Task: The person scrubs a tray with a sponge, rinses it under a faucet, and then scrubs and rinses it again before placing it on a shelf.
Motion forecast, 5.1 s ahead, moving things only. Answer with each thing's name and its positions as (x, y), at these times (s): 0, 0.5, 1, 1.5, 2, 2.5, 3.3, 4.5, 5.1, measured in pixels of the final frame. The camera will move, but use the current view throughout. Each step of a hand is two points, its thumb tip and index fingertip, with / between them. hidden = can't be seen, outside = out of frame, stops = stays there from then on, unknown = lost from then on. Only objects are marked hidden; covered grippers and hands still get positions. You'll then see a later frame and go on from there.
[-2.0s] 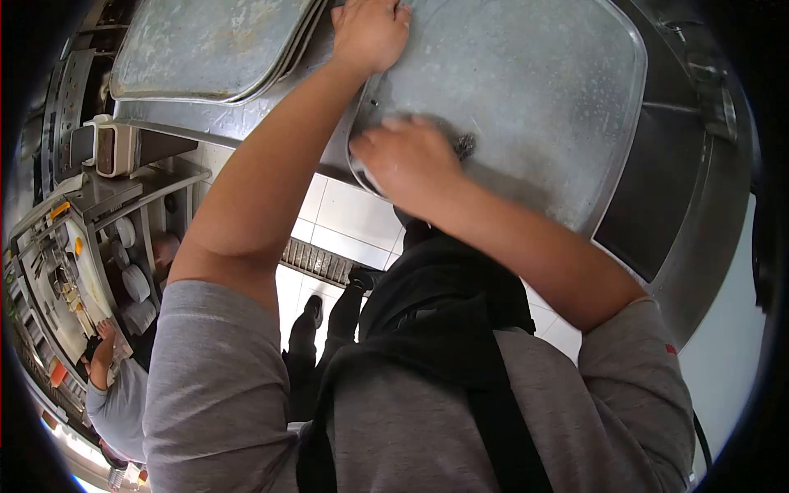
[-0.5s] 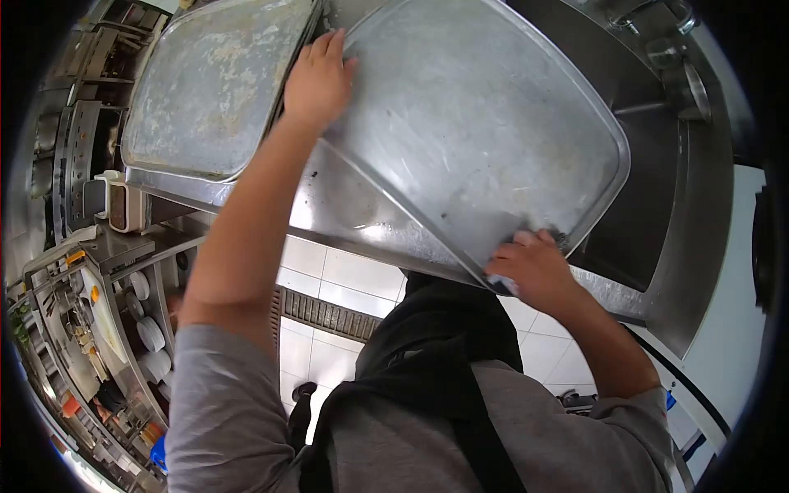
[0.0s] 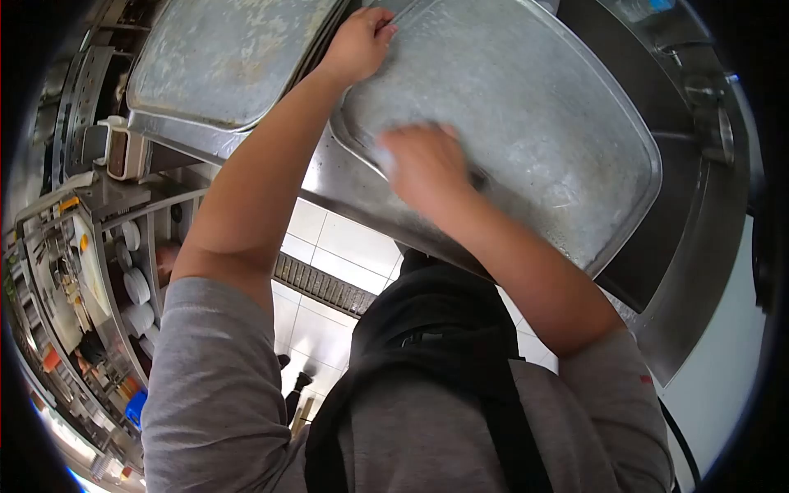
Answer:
large metal baking tray: (505, 123) (498, 116) (496, 114) (492, 120) (491, 120) (495, 120) (496, 115) (504, 142) (498, 131)
soapy green sponge: (390, 158) (356, 136) (354, 136) (403, 168) (408, 165) (383, 158) (355, 125) (514, 270) (469, 231)
steel wool scourer: (475, 179) (444, 173) (414, 168) (383, 165) (381, 164) hidden hidden (499, 256) hidden
left hand: (393, 26)/(387, 15) (391, 28)/(385, 23) (388, 30)/(383, 25) (387, 30)/(385, 26) (386, 31)/(384, 25) (390, 30)/(386, 24) (390, 31)/(386, 25) (389, 30)/(380, 26) (393, 41)/(385, 40)
right hand: (399, 157)/(391, 155) (366, 138)/(351, 128) (370, 147)/(352, 135) (394, 174)/(385, 162) (399, 164)/(398, 146) (374, 158)/(363, 139) (355, 134)/(354, 123) (498, 265)/(490, 252) (460, 224)/(451, 215)

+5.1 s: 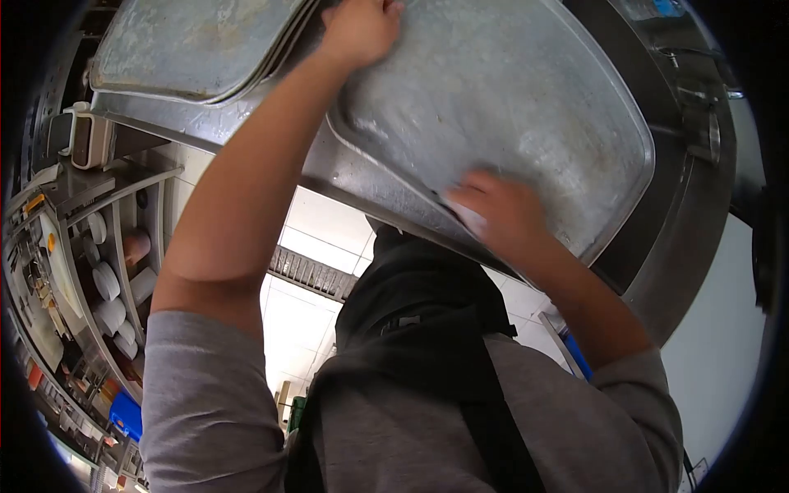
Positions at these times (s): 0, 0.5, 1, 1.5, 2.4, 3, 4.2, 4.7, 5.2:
large metal baking tray: (499, 111) (506, 118) (496, 135) (502, 120) (494, 128) stops
soapy green sponge: (469, 214) (357, 114) (450, 35) (368, 119) (403, 77) (400, 71) (560, 107) (600, 126) (516, 114)
steel wool scourer: hidden hidden hidden (470, 121) (414, 125) (385, 90) (387, 133) (381, 122) (389, 99)
left hand: (393, 7)/(383, 6) (392, 12)/(381, 13) (396, 12)/(382, 17) (389, 5)/(378, 11) (382, 97)/(358, 59) (407, 107)/(362, 55) (382, 130)/(405, 74) (377, 129)/(394, 76) (401, 113)/(378, 81)
right hand: (459, 206)/(449, 197) (361, 118)/(360, 112) (454, 36)/(448, 29) (373, 112)/(372, 107) (390, 78)/(387, 56) (413, 52)/(404, 35) (582, 89)/(570, 77) (632, 131)/(622, 111) (559, 108)/(547, 85)

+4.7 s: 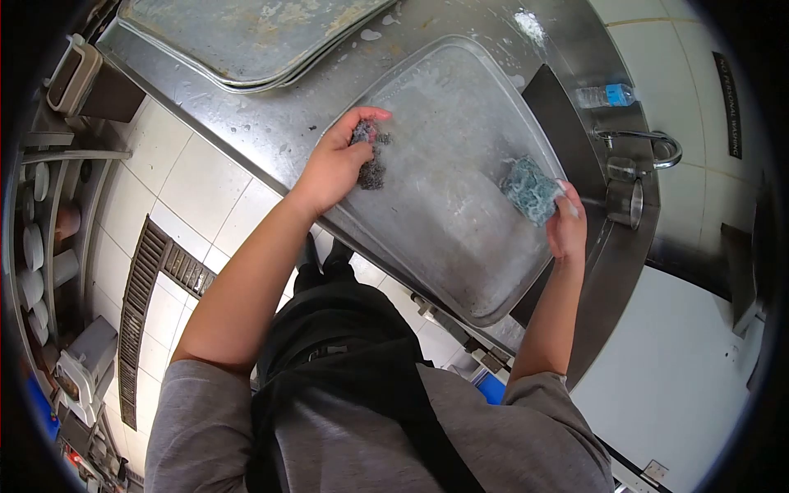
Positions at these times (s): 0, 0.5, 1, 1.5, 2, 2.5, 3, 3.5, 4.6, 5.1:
soapy green sponge: (531, 190) (469, 171) (423, 169) (437, 119) (364, 145) (387, 109) (419, 103) (374, 152) (378, 216) (433, 205)
steel wool scourer: (369, 154) (380, 137) (414, 129) (430, 103) hidden hidden hidden hidden (366, 187) (437, 177)
left hand: (365, 158)/(389, 121) (385, 151)/(376, 120) (405, 159)/(404, 128) (325, 130)/(328, 104) (320, 129)/(329, 105) (320, 128)/(329, 105) (319, 127)/(329, 105) (317, 131)/(330, 106) (317, 130)/(331, 107) (319, 133)/(342, 87)
right hand: (557, 195)/(552, 179) (503, 171)/(498, 153) (458, 133)/(434, 113) (425, 125)/(444, 88) (389, 112)/(386, 95) (381, 104)/(379, 94) (407, 93)/(407, 85) (373, 135)/(365, 120) (389, 184)/(386, 170) (435, 199)/(430, 183)

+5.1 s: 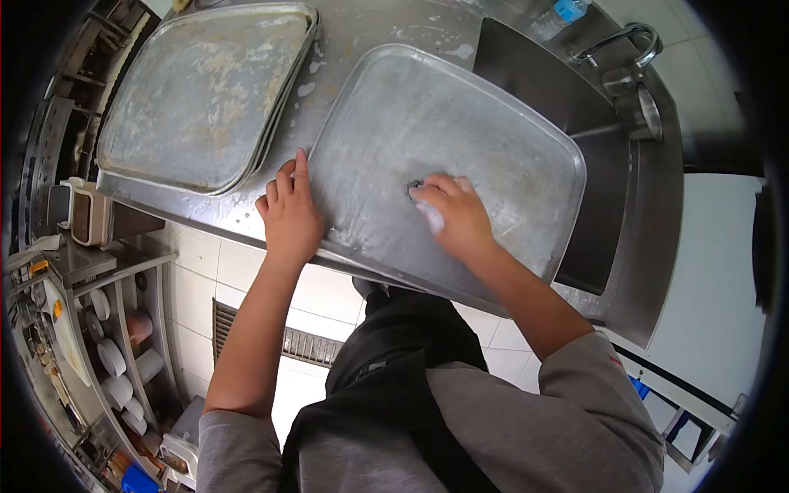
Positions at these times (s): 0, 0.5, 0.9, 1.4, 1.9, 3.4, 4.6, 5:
large metal baking tray: (444, 173) (447, 167) (449, 173) (460, 178) (494, 158) (516, 139) (604, 156) (622, 175)
soapy green sponge: (432, 212) (389, 79) (542, 146) (698, 169) (643, 152) (614, 182) stops
steel wool scourer: (417, 189) (475, 154) (519, 131) (660, 148) (609, 146) hidden hidden hidden
left hand: (301, 197)/(298, 152) (365, 187)/(311, 129) (364, 184)/(311, 132) (316, 157)/(307, 154) (381, 144)/(370, 141) (422, 136)/(411, 131) (508, 150)/(499, 140) (530, 121)/(516, 131)
right hand: (424, 209)/(412, 197) (399, 81)/(392, 69) (534, 124)/(526, 117) (662, 151)/(672, 150) (608, 148)/(612, 144) (540, 110)/(551, 109) (666, 186)/(661, 180) (690, 199)/(687, 194)

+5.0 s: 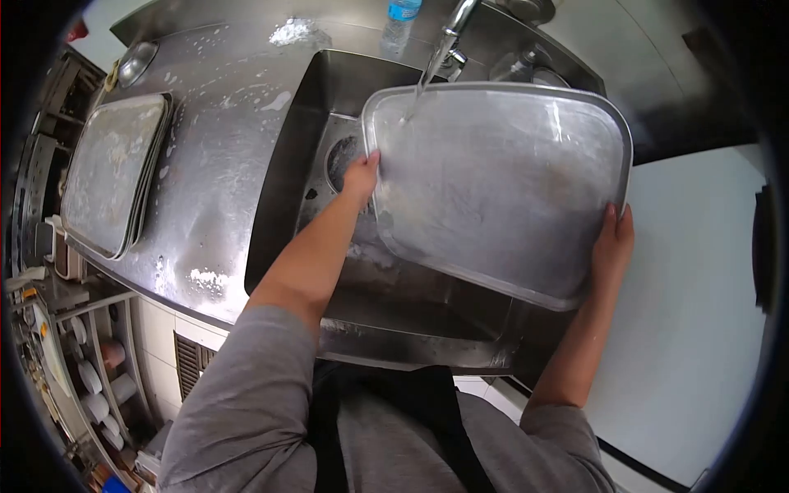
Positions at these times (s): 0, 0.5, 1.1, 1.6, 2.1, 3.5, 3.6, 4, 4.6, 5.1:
large metal baking tray: (496, 191) (502, 204) (445, 187) (373, 152) (349, 171) (526, 178) (543, 175) (558, 175) (441, 165) (377, 156)
left hand: (378, 151)/(373, 164) (404, 116)/(400, 108) (441, 83)/(440, 80) (349, 94)/(380, 77) (287, 149)/(330, 107) (484, 67)/(477, 79) (473, 82)/(465, 91) (409, 110)/(411, 121) (343, 175)/(310, 121) (255, 114)/(278, 120)
right hand: (612, 205)/(611, 198) (617, 214)/(617, 209) (521, 124)/(527, 123) (414, 73)/(420, 75) (401, 77)/(403, 62) (606, 121)/(590, 114) (644, 114)/(628, 106) (711, 152)/(697, 140) (607, 187)/(593, 179) (527, 165)/(520, 165)

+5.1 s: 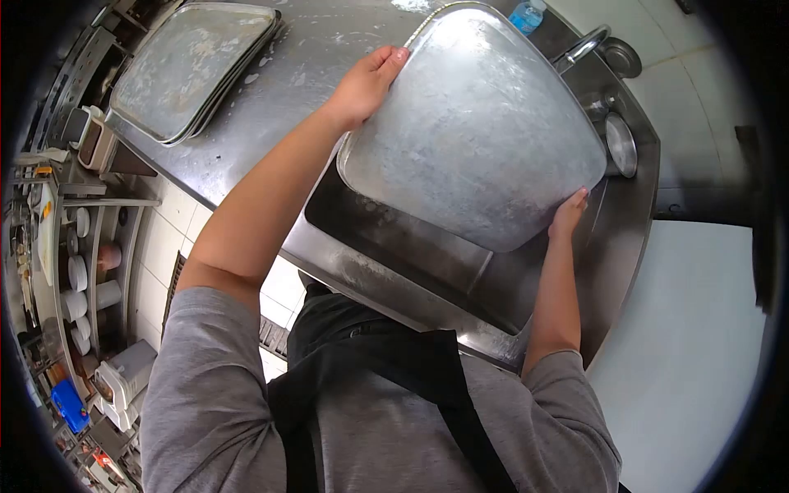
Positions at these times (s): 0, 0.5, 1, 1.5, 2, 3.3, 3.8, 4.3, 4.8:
large metal baking tray: (475, 133) (442, 144) (449, 163) (480, 156) (486, 148) (447, 133) (431, 139) (427, 137) (427, 149)
soapy green sponge: hidden hidden hidden hidden hidden (496, 190) (504, 89) (496, 84) (492, 93)
left hand: (404, 51)/(414, 66) (403, 62)/(415, 79) (444, 94)/(437, 113) (490, 99)/(481, 107) (448, 120)/(438, 118) (366, 140)/(382, 98) (382, 142)/(373, 107) (381, 149)/(372, 111) (382, 151)/(373, 115)
right hand: (585, 188)/(576, 188) (534, 146)/(556, 144) (486, 72)/(488, 73) (549, 101)/(536, 107) (545, 87)/(538, 91) (490, 191)/(509, 187) (499, 103)/(497, 79) (493, 92)/(485, 82) (490, 99)/(484, 85)

